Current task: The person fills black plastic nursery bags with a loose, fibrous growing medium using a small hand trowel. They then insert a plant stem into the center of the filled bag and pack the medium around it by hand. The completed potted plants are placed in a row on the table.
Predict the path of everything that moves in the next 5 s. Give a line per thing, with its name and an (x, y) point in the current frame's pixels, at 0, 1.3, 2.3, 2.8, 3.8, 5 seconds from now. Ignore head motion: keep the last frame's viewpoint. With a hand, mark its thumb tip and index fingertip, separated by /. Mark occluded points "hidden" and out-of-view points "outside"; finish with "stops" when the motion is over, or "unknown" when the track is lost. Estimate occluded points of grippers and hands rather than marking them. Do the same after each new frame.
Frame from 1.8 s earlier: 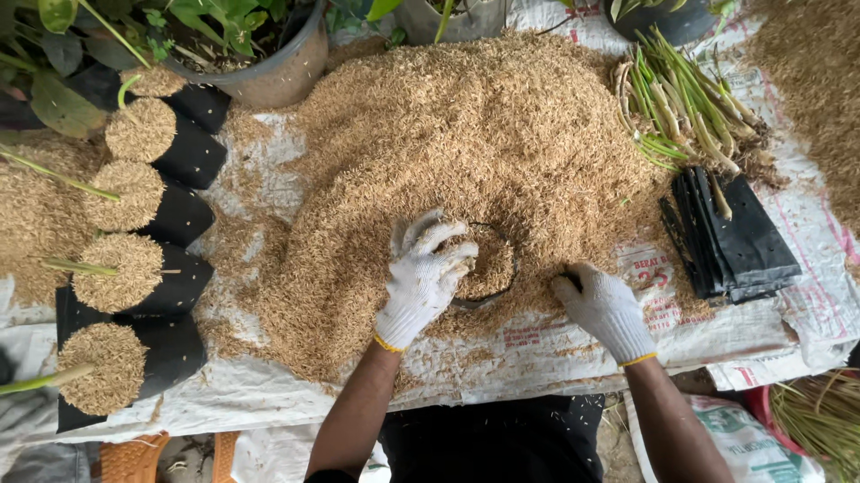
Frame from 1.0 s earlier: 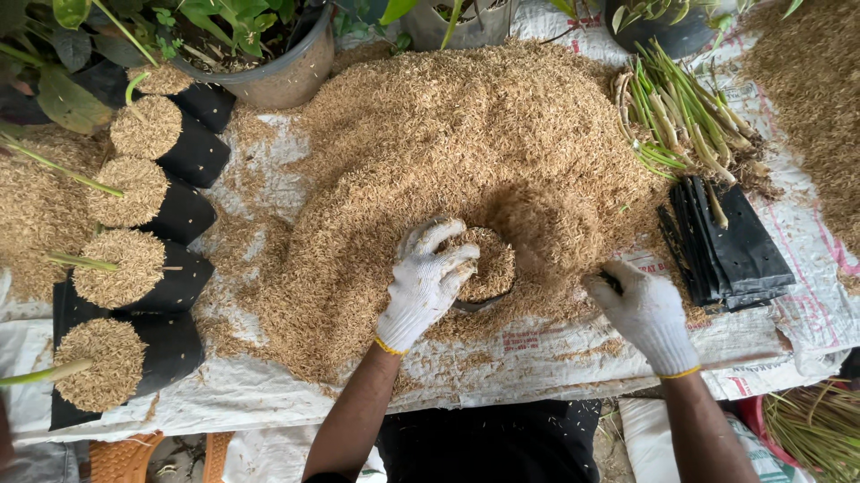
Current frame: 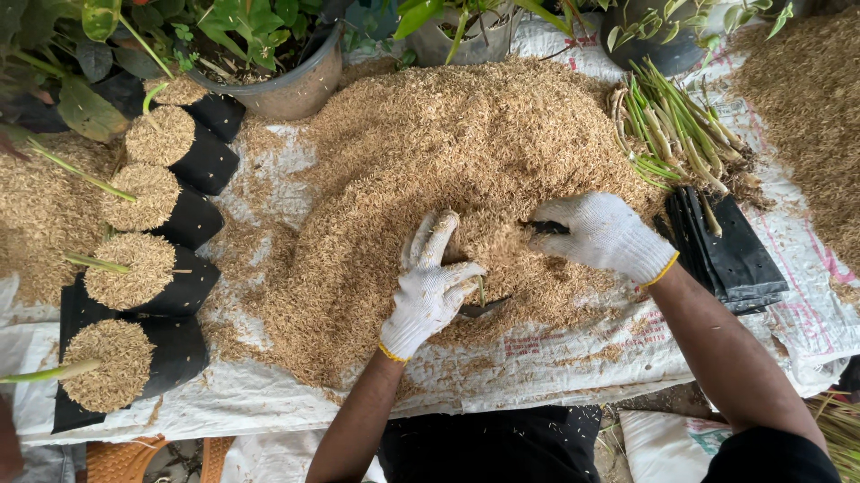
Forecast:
small black hand trowel: (527, 227) (512, 229) (586, 245) (564, 304) (604, 278) (550, 303)
left hand: (485, 275)/(487, 256) (496, 275)/(495, 244) (469, 267)/(473, 260) (481, 267)/(475, 251) (483, 260)/(481, 240) (485, 269)/(487, 231)
right hand: (531, 243)/(536, 227) (528, 246)/(533, 223) (609, 266)/(611, 271) (584, 320)/(585, 316) (625, 299)/(621, 284) (563, 305)/(576, 308)

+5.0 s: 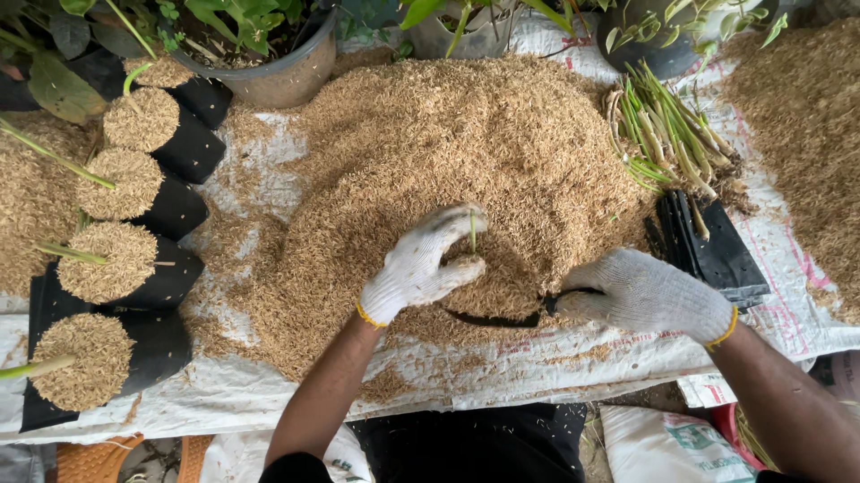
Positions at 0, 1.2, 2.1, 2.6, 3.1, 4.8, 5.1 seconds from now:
small black hand trowel: (544, 303) (564, 246) (556, 266) (554, 268) (542, 250) (532, 283) (530, 280)
filled black nursery bag with green stem: (481, 279) (481, 279) (481, 279) (481, 279) (481, 279) (460, 264) (461, 266)
left hand: (482, 267)/(484, 229) (475, 280)/(470, 234) (456, 255)/(441, 204) (456, 265)/(445, 213) (459, 261)/(446, 215) (411, 295)/(409, 243) (454, 267)/(417, 224)
right hand: (558, 305)/(570, 308) (590, 258)/(619, 249) (577, 282)/(584, 287) (575, 283)/(568, 273) (558, 269)/(568, 259) (537, 290)/(558, 284) (540, 285)/(563, 277)

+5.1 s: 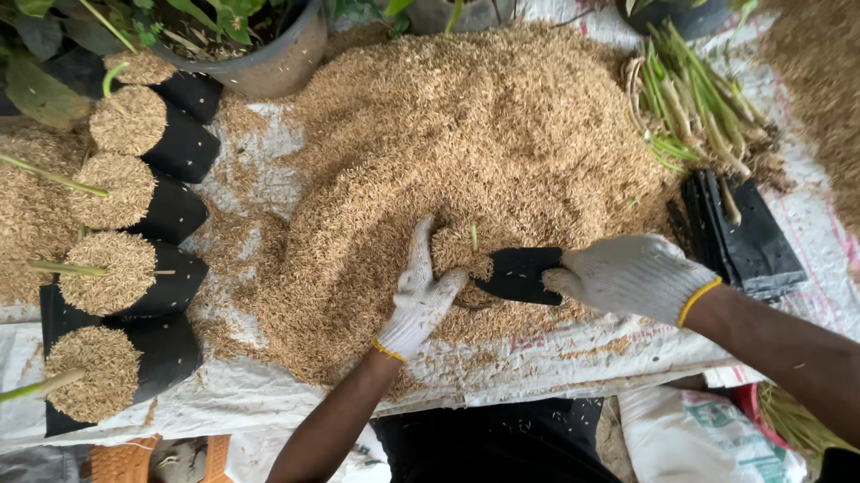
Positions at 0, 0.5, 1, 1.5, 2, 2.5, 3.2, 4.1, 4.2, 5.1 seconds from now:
small black hand trowel: (544, 276) (544, 286) (540, 279) (557, 240) (556, 240) (540, 239) (565, 256) (552, 298) (551, 292) (528, 298)
left hand: (463, 263)/(422, 219) (464, 269)/(437, 211) (459, 258)/(436, 207) (463, 237)/(452, 200) (463, 239)/(458, 203) (457, 228)/(455, 197) (463, 262)/(435, 211) (462, 277)/(433, 232) (467, 273)/(435, 227) (462, 262)/(441, 217)
right hand: (555, 283)/(580, 273) (546, 287)/(581, 286) (542, 281)/(570, 273) (561, 240)/(593, 243) (563, 248)/(593, 242) (541, 235)/(572, 229) (574, 262)/(610, 264) (569, 302)/(604, 305) (561, 296)/(598, 296) (537, 303)/(571, 305)

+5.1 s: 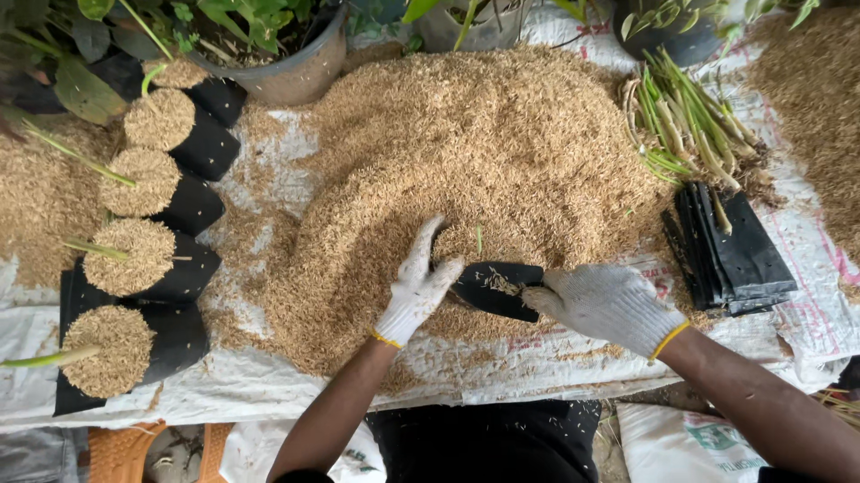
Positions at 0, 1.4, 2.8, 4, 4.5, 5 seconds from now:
small black hand trowel: (521, 293) (555, 254) (490, 371) (549, 269) (540, 277) (530, 286)
left hand: (461, 261)/(442, 219) (473, 245)/(458, 211) (442, 254)/(437, 221) (466, 295)/(425, 258) (468, 312)/(427, 246) (462, 313)/(413, 240)
right hand: (529, 296)/(562, 300) (558, 256)/(587, 262) (492, 394)/(495, 366) (536, 280)/(557, 268) (489, 309)/(520, 249) (485, 316)/(511, 246)

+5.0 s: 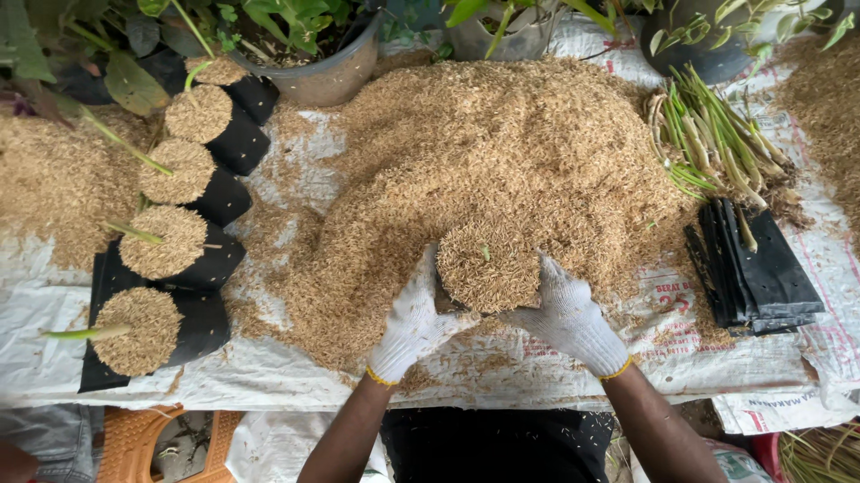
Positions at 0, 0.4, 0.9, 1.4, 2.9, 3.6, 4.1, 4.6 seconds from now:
filled black nursery bag with green stem: (486, 271) (387, 247) (259, 176) (267, 139) (275, 112) (292, 109) stops
left hand: (486, 310)/(439, 237) (390, 293)/(329, 232) (273, 199)/(208, 162) (281, 162)/(228, 139) (302, 154)/(261, 155) (368, 193)/(370, 175) (529, 272)/(530, 252) (522, 281)/(516, 259)
right hand: (506, 317)/(535, 249) (418, 280)/(445, 217) (288, 215)/(299, 151) (302, 163)/(308, 125) (305, 142)/(317, 126) (542, 246)/(540, 230) (729, 283)/(738, 279) (740, 262)/(749, 258)

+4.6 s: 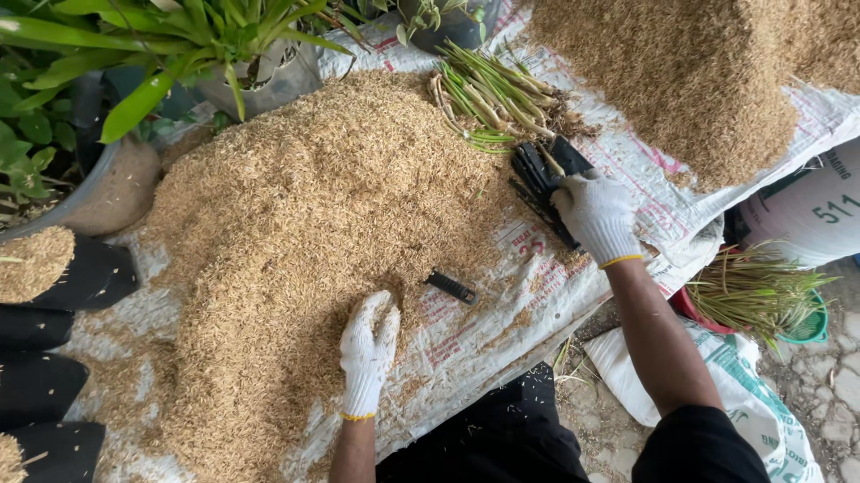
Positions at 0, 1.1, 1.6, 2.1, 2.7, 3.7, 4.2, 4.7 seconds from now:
empty black plastic nursery bag: (576, 181) (572, 184) (467, 239) (317, 313) (302, 330) (356, 331) (367, 330) (369, 332)
left hand: (396, 304)/(382, 286) (391, 316)/(384, 298) (370, 301)/(364, 281) (289, 295)/(293, 286) (287, 329)/(296, 302) (343, 338)/(335, 302) (346, 354)/(342, 316) (335, 351)/(334, 308)
right hand: (557, 195)/(563, 187) (558, 200)/(573, 202) (490, 253)/(493, 246) (363, 316)/(367, 314) (359, 329)/(362, 321) (371, 335)/(363, 311) (379, 324)/(386, 318) (390, 337)/(395, 326)

